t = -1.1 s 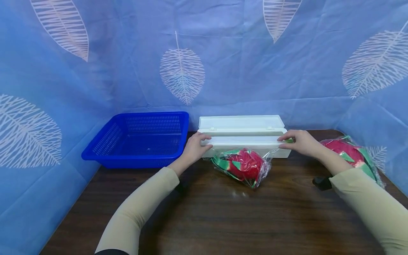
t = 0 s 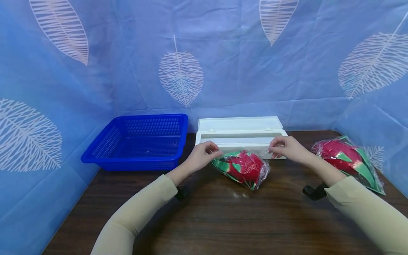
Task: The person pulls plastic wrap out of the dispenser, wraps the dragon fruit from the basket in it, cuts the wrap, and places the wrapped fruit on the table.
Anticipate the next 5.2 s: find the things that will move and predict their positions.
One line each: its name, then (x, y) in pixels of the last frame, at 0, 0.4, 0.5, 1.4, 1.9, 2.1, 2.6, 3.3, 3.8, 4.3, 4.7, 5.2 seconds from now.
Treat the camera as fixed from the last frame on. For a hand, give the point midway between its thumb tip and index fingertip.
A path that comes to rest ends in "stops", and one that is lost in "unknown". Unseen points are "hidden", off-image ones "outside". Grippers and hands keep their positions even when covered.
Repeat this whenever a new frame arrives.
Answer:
left hand: (225, 152) (230, 156) (230, 156) (222, 147) (213, 163) (213, 162) (217, 160) (225, 163) (226, 158) (232, 162) (228, 167) (229, 164)
right hand: (274, 149) (268, 151) (265, 153) (260, 154) (269, 165) (268, 164) (268, 162) (265, 160) (263, 161) stops

